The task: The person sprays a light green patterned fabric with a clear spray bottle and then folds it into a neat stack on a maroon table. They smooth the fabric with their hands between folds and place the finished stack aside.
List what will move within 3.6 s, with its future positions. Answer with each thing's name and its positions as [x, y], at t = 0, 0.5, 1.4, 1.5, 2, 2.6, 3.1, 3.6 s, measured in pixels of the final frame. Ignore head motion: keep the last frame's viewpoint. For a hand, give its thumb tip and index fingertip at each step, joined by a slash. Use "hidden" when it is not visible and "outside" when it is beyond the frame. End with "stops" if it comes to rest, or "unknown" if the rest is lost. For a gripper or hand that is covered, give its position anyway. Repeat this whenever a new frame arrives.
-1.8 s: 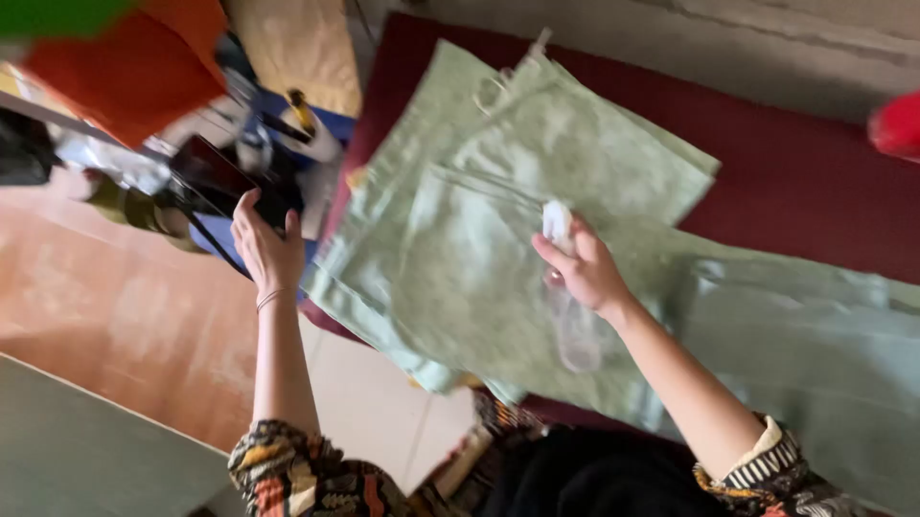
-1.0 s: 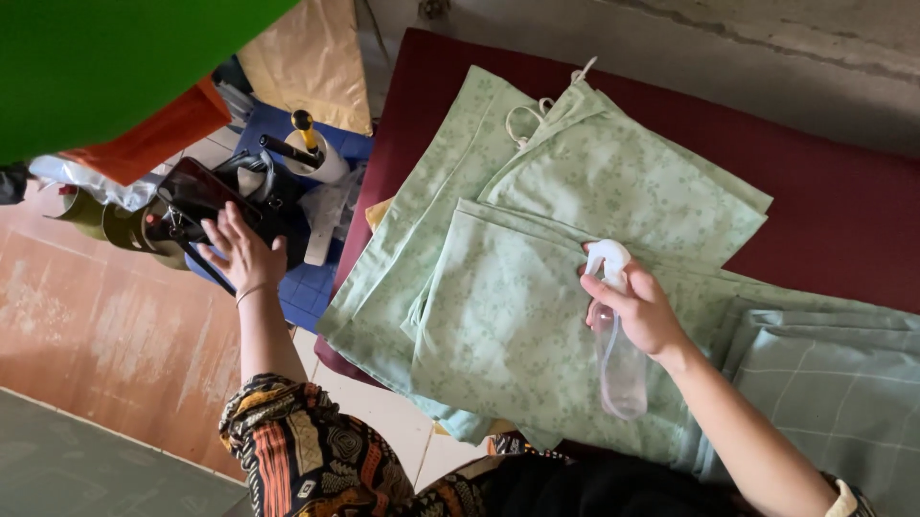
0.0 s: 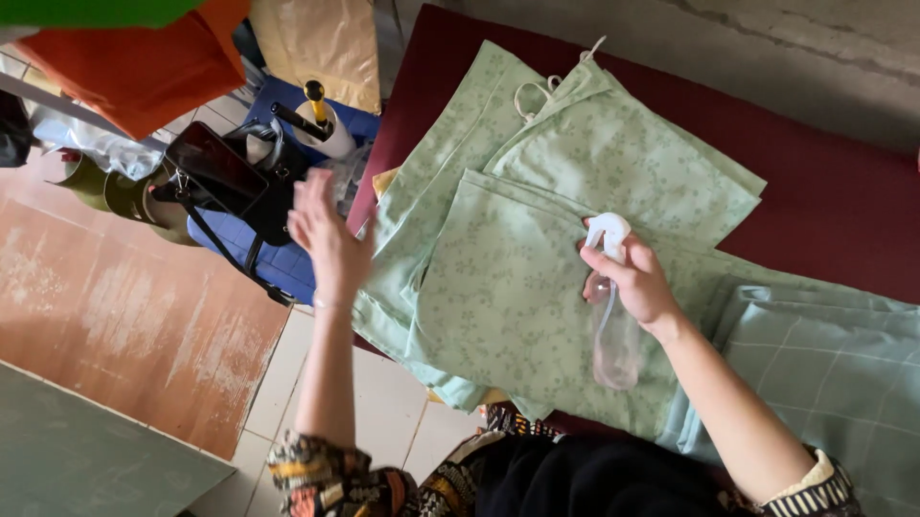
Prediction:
clear spray bottle: [612, 309] [619, 309] [610, 307] [610, 303] [606, 306] [660, 319] [857, 450] [797, 415]
long green floral sheet: [553, 302] [553, 302] [553, 302] [553, 302] [553, 302] [553, 302] [557, 278] outside
left hand: [375, 211]/[325, 173] [282, 203]/[237, 173] [270, 195]/[226, 164] [270, 196]/[220, 161] [367, 216]/[343, 189] [431, 291]/[401, 279] [430, 294]/[441, 269] [408, 265]/[381, 245]
right hand: [590, 252]/[586, 227] [597, 249]/[592, 228] [592, 251]/[586, 230] [590, 249]/[585, 229] [586, 251]/[581, 229] [675, 288]/[698, 228] outside/[888, 364] [879, 363]/[815, 320]

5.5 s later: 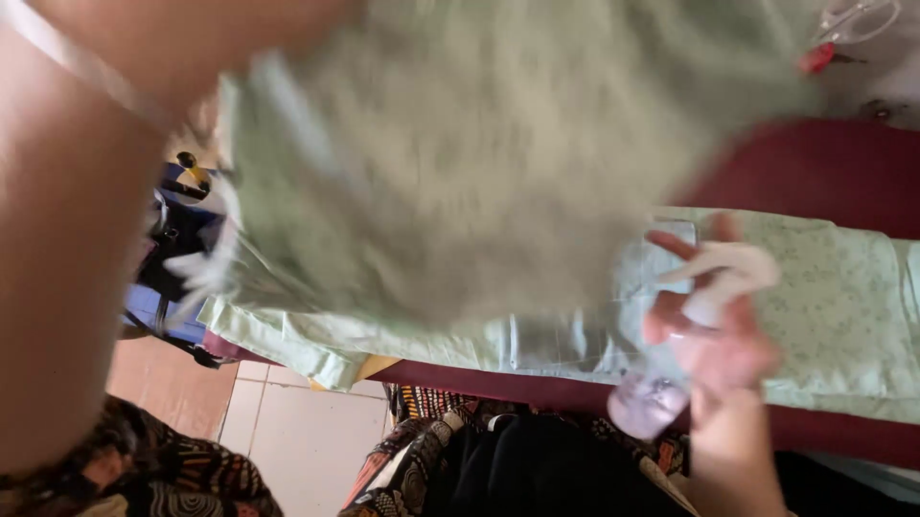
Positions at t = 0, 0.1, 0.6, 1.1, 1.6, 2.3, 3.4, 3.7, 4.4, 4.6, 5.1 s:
clear spray bottle: [683, 345] [704, 354] [439, 359] [426, 301] [549, 358] [560, 354] [558, 313] [474, 355] [425, 376] [451, 353] [516, 365]
green floral cover with ties: hidden hidden [383, 272] [399, 282] [399, 282] [377, 296] [314, 313] [311, 314] [291, 311] [291, 311] [322, 295]
right hand: [721, 289]/[672, 261] [696, 280]/[656, 249] [400, 309]/[393, 295] [382, 261]/[391, 248] [518, 320]/[522, 308] [533, 322]/[533, 296] [536, 273]/[530, 242] [440, 328]/[430, 299] [369, 364]/[378, 347] [407, 333]/[406, 304] [486, 352]/[481, 310]

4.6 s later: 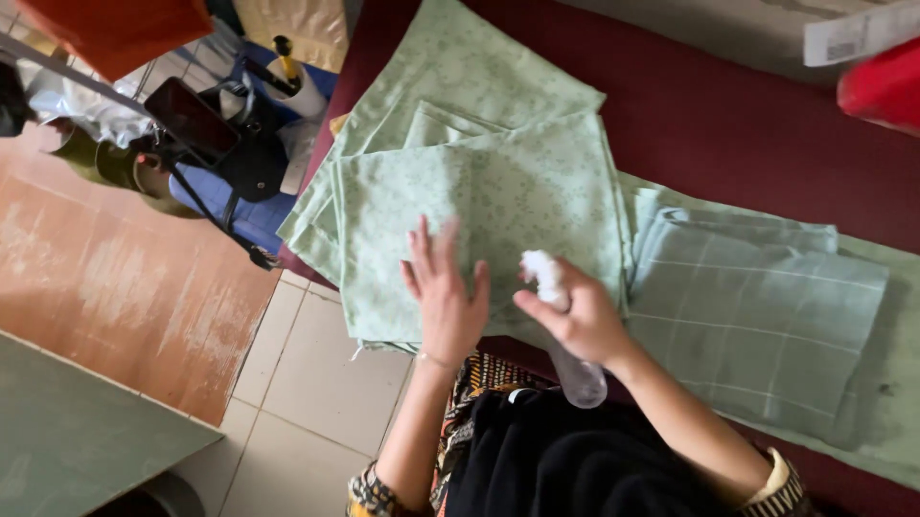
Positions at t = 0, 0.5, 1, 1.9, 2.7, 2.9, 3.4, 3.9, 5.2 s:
clear spray bottle: [563, 333] [647, 367] [873, 455] [880, 449] [806, 386] [824, 391] [824, 390] [841, 387] [850, 384]
green floral cover with ties: [405, 241] [473, 239] outside [755, 293] [787, 323] stops
left hand: [473, 273]/[443, 224] [439, 268]/[462, 185] [752, 349]/[883, 327] [664, 328]/[764, 353] [725, 280]/[719, 214] [698, 251]/[684, 192] [693, 228]/[687, 176] [809, 100]/outside unknown
right hand: [521, 300]/[524, 268] [617, 344]/[618, 298] outside [865, 396]/[846, 363] [868, 339]/[875, 278] [893, 342]/[877, 287] [901, 348]/[883, 281] [917, 335]/[885, 272] [901, 332]/[888, 272]

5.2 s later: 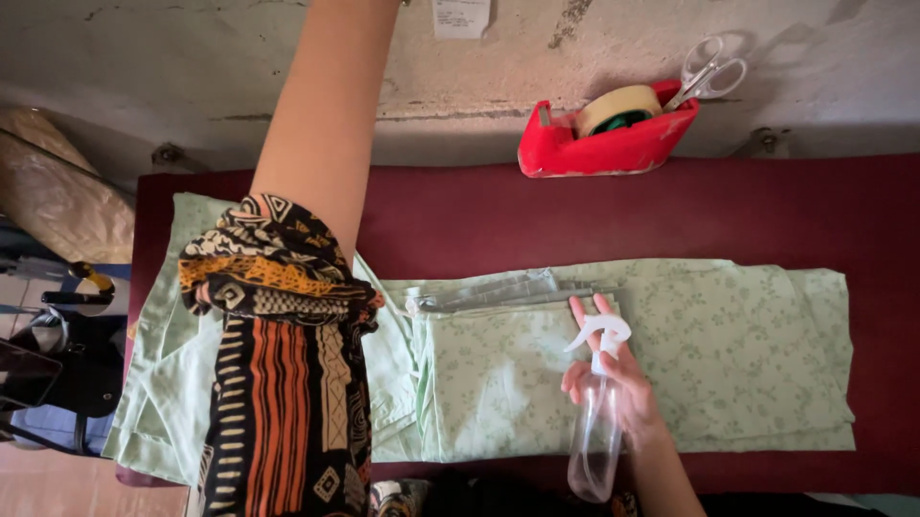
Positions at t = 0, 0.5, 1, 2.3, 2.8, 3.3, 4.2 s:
clear spray bottle: [598, 409] [583, 393] [555, 365] [361, 379] [370, 480] [358, 482] [435, 429]
green floral cover with ties: [385, 359] [385, 359] [385, 359] [323, 356] [312, 372] [323, 361] [304, 377]
right hand: [606, 356]/[599, 298] [570, 334]/[591, 280] [535, 321]/[566, 273] [325, 351]/[330, 329] [341, 474]/[333, 443] [326, 484]/[325, 460] [422, 401]/[412, 360]

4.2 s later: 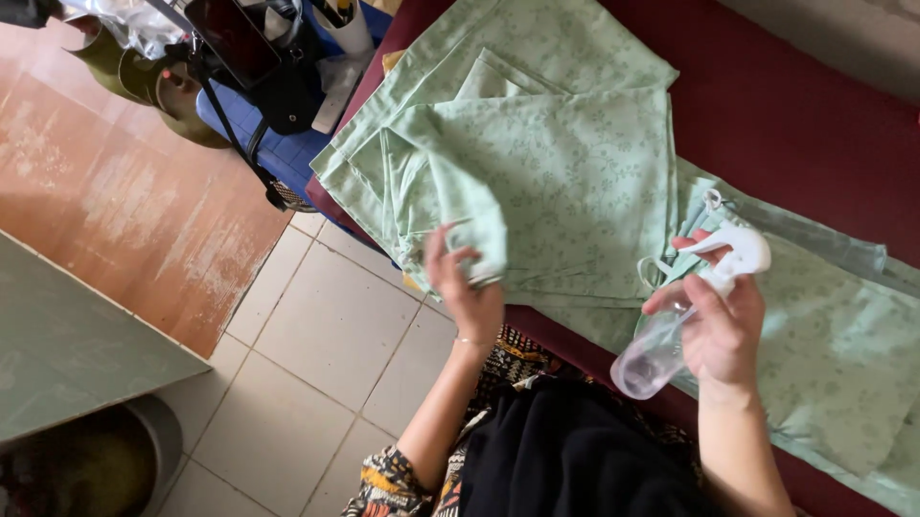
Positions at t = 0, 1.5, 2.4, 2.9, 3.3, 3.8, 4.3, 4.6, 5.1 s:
clear spray bottle: [683, 316] [682, 314] [636, 284] [669, 304] [601, 342] [816, 455] [860, 472] outside outside
green floral cover with ties: [539, 194] [581, 199] [596, 181] [592, 179] [600, 161] [803, 206] [740, 280] [813, 318] [795, 325]
left hand: [483, 262]/[474, 256] [522, 220]/[498, 198] [562, 293]/[564, 252] [571, 210]/[566, 197] [545, 146]/[570, 130] [788, 265]/[805, 232] [739, 340]/[719, 300] [672, 281]/[647, 242] [735, 320]/[814, 268]
right hand: [694, 282]/[698, 238] [700, 275]/[700, 233] [611, 229]/[613, 219] [663, 251]/[665, 229] [601, 343]/[623, 299] [913, 447]/[880, 352] [895, 446]/[849, 372] outside outside

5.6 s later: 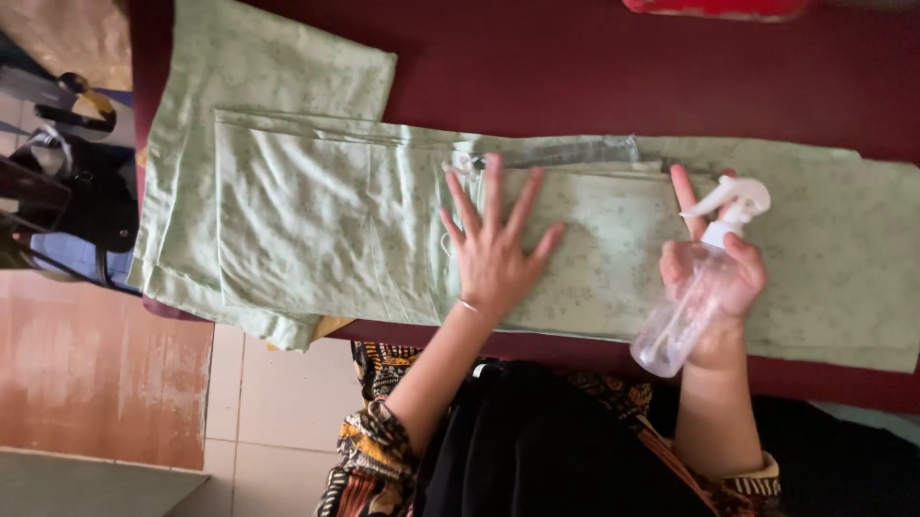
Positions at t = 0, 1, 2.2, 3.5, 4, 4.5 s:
clear spray bottle: [694, 284] [743, 282] [695, 248] [449, 273] [457, 300] [492, 300]
green floral hemmed pillowcase: [223, 93] [253, 188] [318, 155] [381, 197] [328, 212] [391, 183]
left hand: [565, 228]/[540, 167] [212, 263]/[168, 301] outside [290, 373]/[296, 335] [202, 330]/[188, 279] [399, 205]/[394, 190]
right hand: [734, 238]/[729, 181] [755, 221]/[749, 224] [723, 191]/[723, 156] [419, 233]/[428, 214] [422, 279]/[418, 249] [461, 246]/[455, 216]

